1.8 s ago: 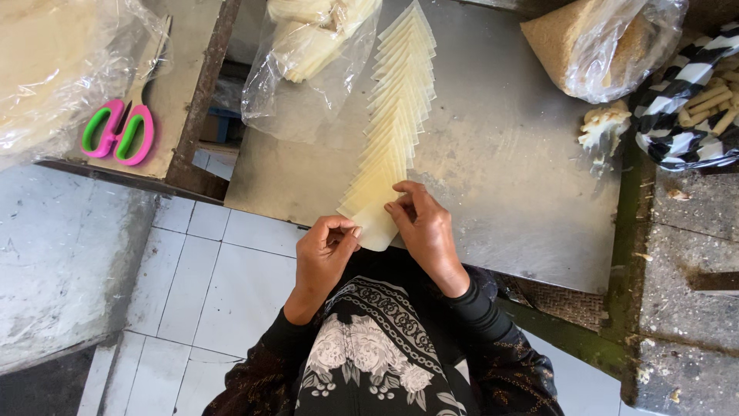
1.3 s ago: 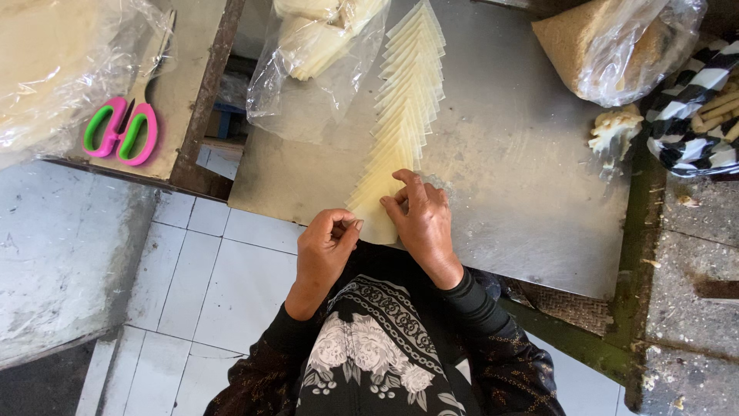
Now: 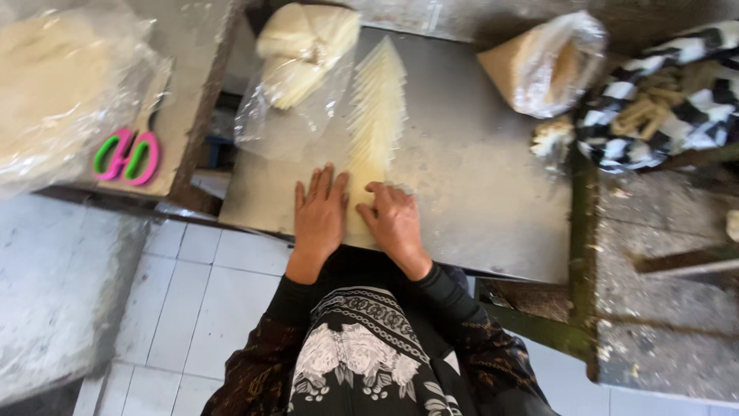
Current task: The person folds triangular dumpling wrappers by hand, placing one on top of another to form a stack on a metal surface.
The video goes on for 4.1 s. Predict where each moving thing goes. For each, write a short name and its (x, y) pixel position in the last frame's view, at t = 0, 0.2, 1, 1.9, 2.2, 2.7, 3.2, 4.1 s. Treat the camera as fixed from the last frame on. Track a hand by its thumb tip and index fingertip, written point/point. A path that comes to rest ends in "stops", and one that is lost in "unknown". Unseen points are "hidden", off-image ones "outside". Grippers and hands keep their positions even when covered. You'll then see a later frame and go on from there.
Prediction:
right hand: (359, 205)/(368, 187) (381, 201)/(384, 180) (549, 168)/(536, 136) (552, 172)/(545, 145) (556, 170)/(546, 148) (550, 162)/(534, 151) (383, 208)/(363, 196) (387, 211)/(363, 188)

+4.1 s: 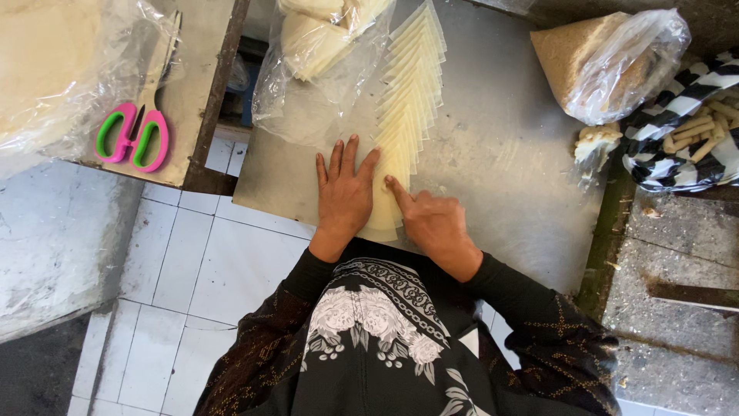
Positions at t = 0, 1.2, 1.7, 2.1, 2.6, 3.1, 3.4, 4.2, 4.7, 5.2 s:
left hand: (373, 176)/(376, 149) (368, 170)/(373, 153) (387, 140)/(389, 111) (387, 134)/(390, 111) (384, 143)/(389, 110) (386, 135)/(391, 109) stops
right hand: (413, 206)/(391, 178) (417, 185)/(390, 159) (421, 172)/(394, 149) (424, 162)/(401, 137) (418, 167)/(394, 145) (426, 143)/(400, 122) (438, 132)/(420, 104) (585, 183)/(593, 142) (594, 183)/(583, 160) (456, 186)/(430, 162)

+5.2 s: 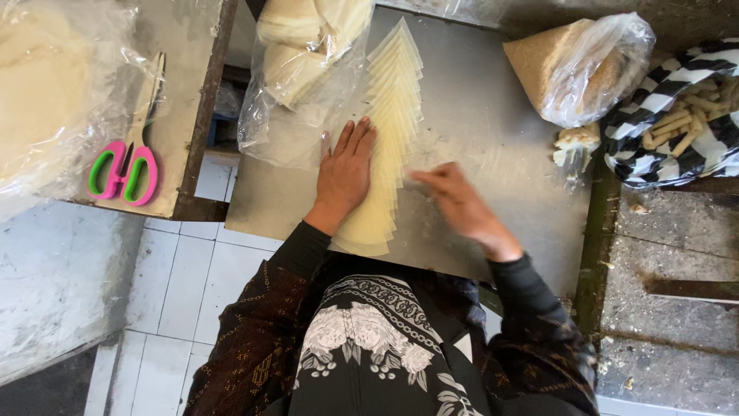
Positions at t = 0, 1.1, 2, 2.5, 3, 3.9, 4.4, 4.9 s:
left hand: (367, 154)/(370, 130) (367, 161)/(370, 130) (362, 153)/(369, 125) (368, 124)/(372, 99) stops
right hand: (440, 197)/(412, 176) (409, 188)/(377, 175) (413, 133)/(383, 119) (417, 132)/(384, 119) (425, 113)/(392, 93) (582, 173)/(593, 144) (588, 168)/(576, 160) (400, 164)/(386, 137)

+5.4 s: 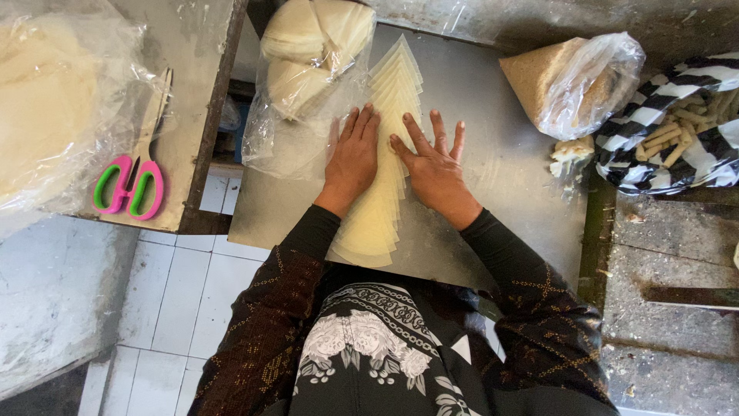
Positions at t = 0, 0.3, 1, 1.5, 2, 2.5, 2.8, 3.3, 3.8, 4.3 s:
left hand: (373, 139)/(375, 114) (373, 138)/(375, 113) (373, 140)/(375, 114) (373, 139)/(376, 114) (382, 109)/(380, 85) (377, 114)/(379, 85) stops
right hand: (420, 166)/(393, 142) (423, 139)/(411, 121) (419, 147)/(390, 140) (421, 122)/(393, 110) (423, 118)/(394, 103) (421, 103)/(396, 90) (430, 96)/(408, 72) (399, 86)/(395, 72) (405, 98)/(407, 73) (400, 102)/(394, 80)

